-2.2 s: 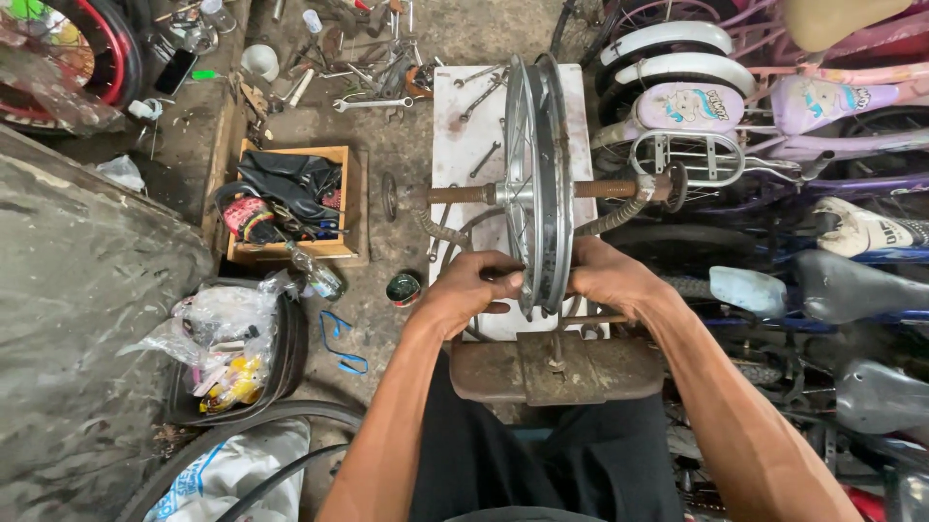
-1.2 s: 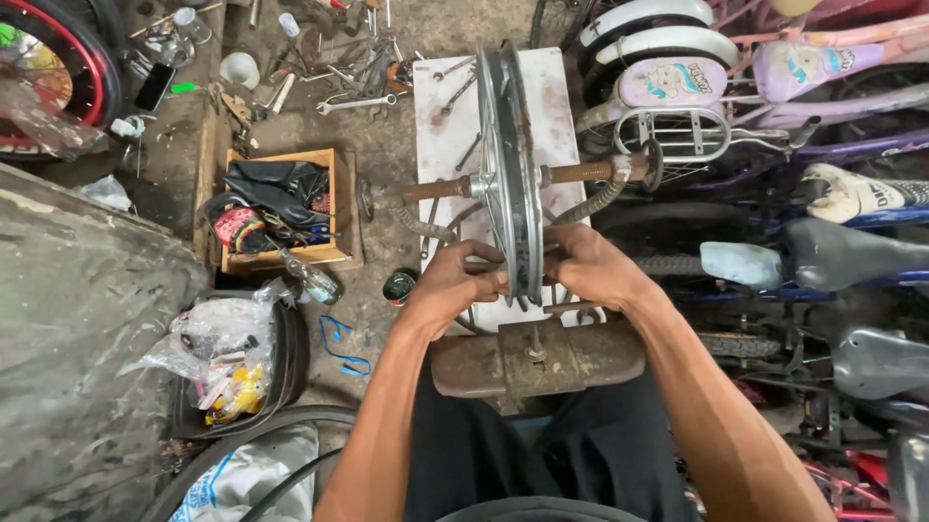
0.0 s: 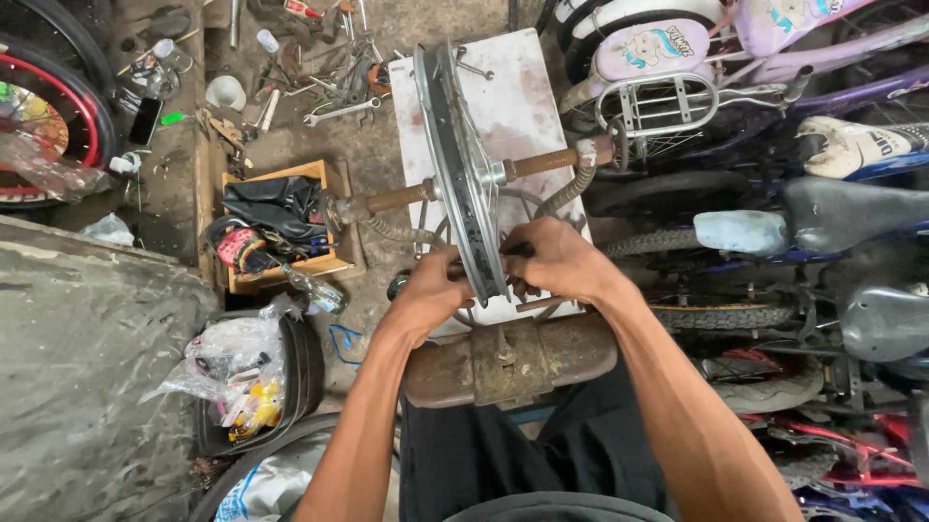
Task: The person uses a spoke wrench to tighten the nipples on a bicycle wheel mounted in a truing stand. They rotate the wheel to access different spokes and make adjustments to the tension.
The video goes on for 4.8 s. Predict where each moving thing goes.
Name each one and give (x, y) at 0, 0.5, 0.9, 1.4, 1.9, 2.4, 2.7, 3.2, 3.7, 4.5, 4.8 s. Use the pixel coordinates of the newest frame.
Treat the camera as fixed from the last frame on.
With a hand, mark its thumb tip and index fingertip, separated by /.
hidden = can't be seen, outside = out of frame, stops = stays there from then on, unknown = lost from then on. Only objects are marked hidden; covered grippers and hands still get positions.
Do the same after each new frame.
silver spoked bicycle wheel: (460, 177) (476, 177) (486, 169) (491, 171) (494, 169) (498, 166) (500, 164) (494, 167) stops
left hand: (492, 284)/(496, 259) (494, 277)/(494, 271) (499, 273)/(498, 265) (495, 278)/(502, 267) (492, 272)/(506, 262) (471, 265)/(484, 243) (489, 282)/(496, 261) (502, 277)/(507, 260) (501, 284)/(497, 263) (492, 282)/(498, 262) (496, 272)/(494, 259)
right hand: (516, 268)/(508, 261) (512, 263)/(507, 254) (520, 271)/(512, 262) (517, 278)/(511, 268) (506, 274)/(515, 270) (525, 259)/(528, 248) (550, 254)/(546, 252) (517, 236)/(528, 237) (527, 262)/(518, 246) (522, 273)/(506, 244) (527, 269)/(512, 251)

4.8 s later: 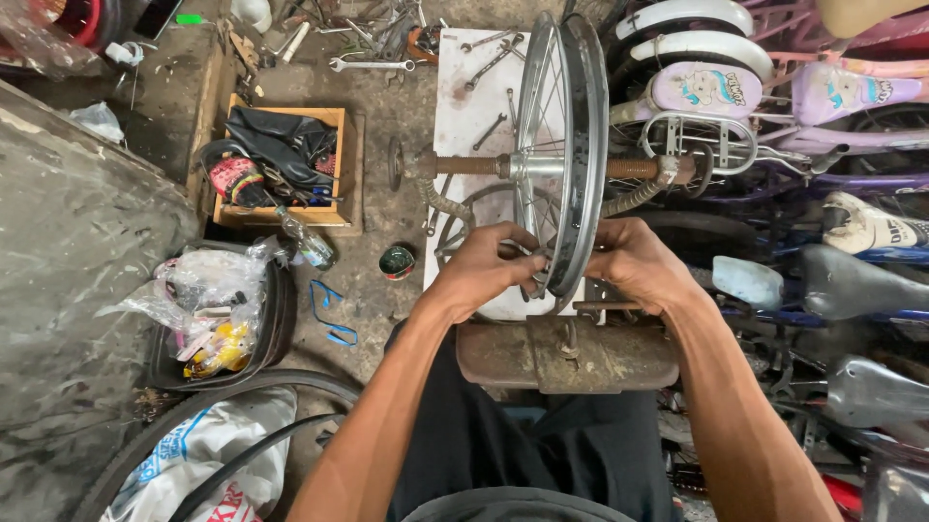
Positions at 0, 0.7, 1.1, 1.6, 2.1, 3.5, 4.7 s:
silver spoked bicycle wheel: (560, 161) (564, 156) (575, 153) (582, 152) (582, 157) stops
round metal spoke wrench: hidden (547, 266) (558, 266) (565, 266) stops
left hand: (543, 267)/(538, 253) (540, 261)/(540, 254) (547, 262)/(548, 253) (549, 268)/(547, 253) (555, 272)/(553, 253) (549, 266)/(556, 254) (549, 252)/(554, 229)
right hand: (572, 271)/(558, 249) (576, 271)/(566, 261) (579, 265)/(577, 243) (584, 259)/(581, 238) (574, 265)/(575, 247) (587, 267)/(589, 234) (574, 282)/(580, 233)

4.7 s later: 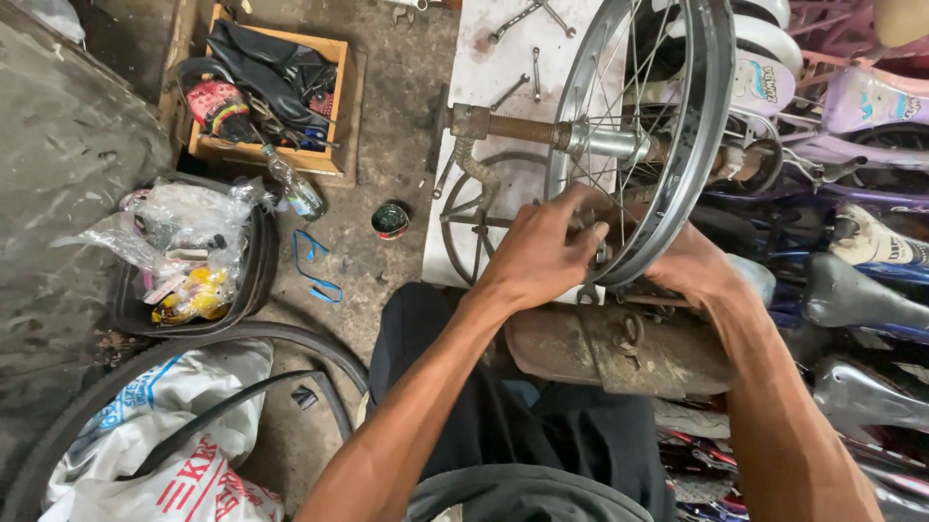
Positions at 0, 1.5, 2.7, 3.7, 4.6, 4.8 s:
silver spoked bicycle wheel: (639, 138) (611, 135) (577, 130) (600, 131) (610, 141) (606, 139)
round metal spoke wrench: (598, 252) (724, 335) (700, 364) (686, 333) (674, 316) (692, 278)
left hand: (603, 234)/(608, 210) (585, 257)/(580, 229) (577, 272)/(582, 240) (571, 252)/(563, 225) (566, 227)/(561, 205) (563, 225)/(556, 204)
right hand: (610, 267)/(614, 216) (730, 329)/(731, 296) (686, 349)/(707, 325) (699, 326)/(700, 302) (685, 324)/(682, 292) (702, 296)/(688, 257)

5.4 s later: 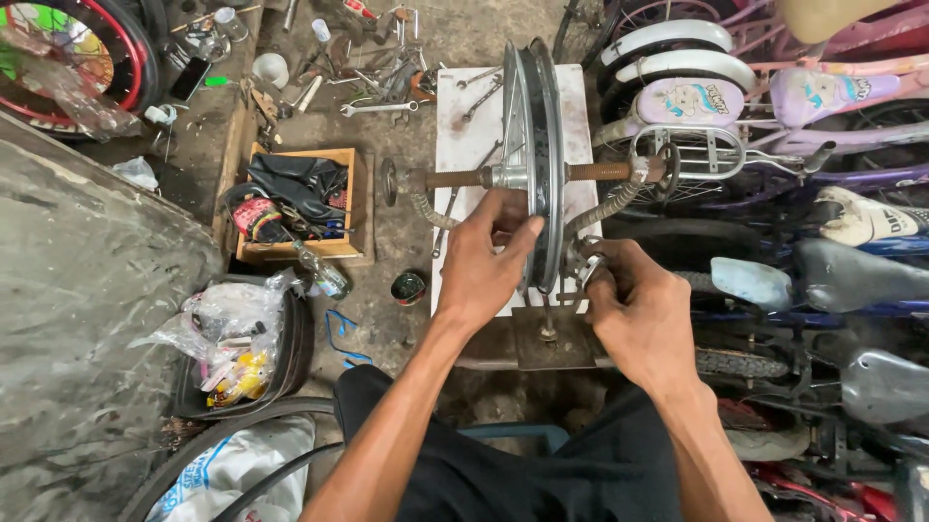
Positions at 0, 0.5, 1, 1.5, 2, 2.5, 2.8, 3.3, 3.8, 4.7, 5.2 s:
round metal spoke wrench: (589, 270) (592, 273) (593, 276) (598, 278) (596, 278) (600, 278) (598, 278) (599, 279) (597, 277) (600, 281) (641, 284)
left hand: (539, 224)/(528, 214) (537, 274)/(527, 258) (543, 276)/(533, 254) (538, 274)/(534, 265) (558, 271)/(521, 238) (542, 277)/(526, 239) (551, 255)/(539, 251) (547, 247)/(533, 238) (543, 244)/(524, 226) (540, 245)/(535, 246) (534, 254)/(528, 258)
right hand: (601, 279)/(589, 254) (603, 281)/(591, 256) (604, 283)/(594, 256) (608, 283)/(603, 257) (608, 282)/(600, 259) (610, 283)/(602, 257) (609, 281)/(602, 261) (610, 282)/(605, 256) (606, 281)/(601, 257) (608, 285)/(602, 259) (658, 280)/(657, 264)

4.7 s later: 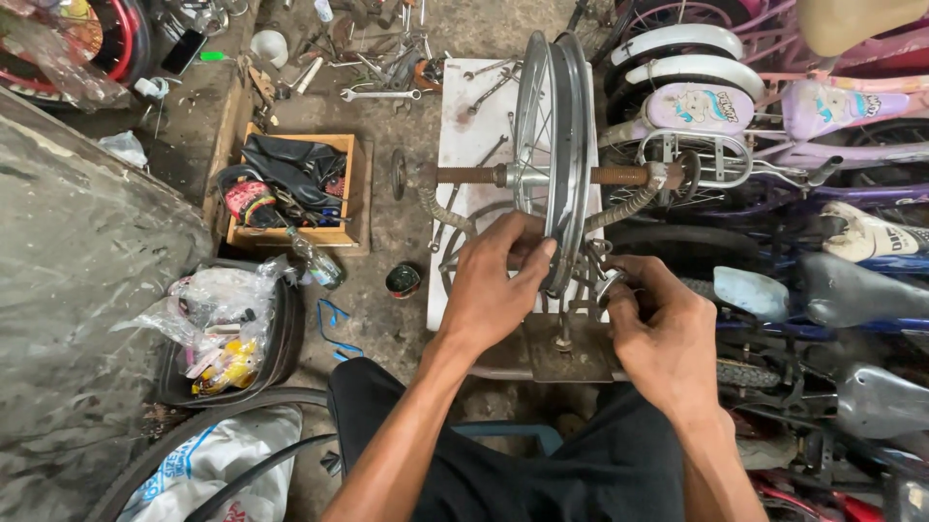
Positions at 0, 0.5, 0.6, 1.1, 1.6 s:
round metal spoke wrench: (610, 286) (651, 291) (678, 301) (672, 302) (638, 305)
left hand: (551, 246)/(545, 246) (544, 255)/(537, 259) (545, 255)/(539, 257) (544, 260)/(536, 262) (541, 265)/(532, 256)
right hand: (620, 290)/(614, 264) (670, 287)/(669, 271) (706, 300)/(704, 282) (674, 319)/(681, 302) (687, 332)/(685, 321)

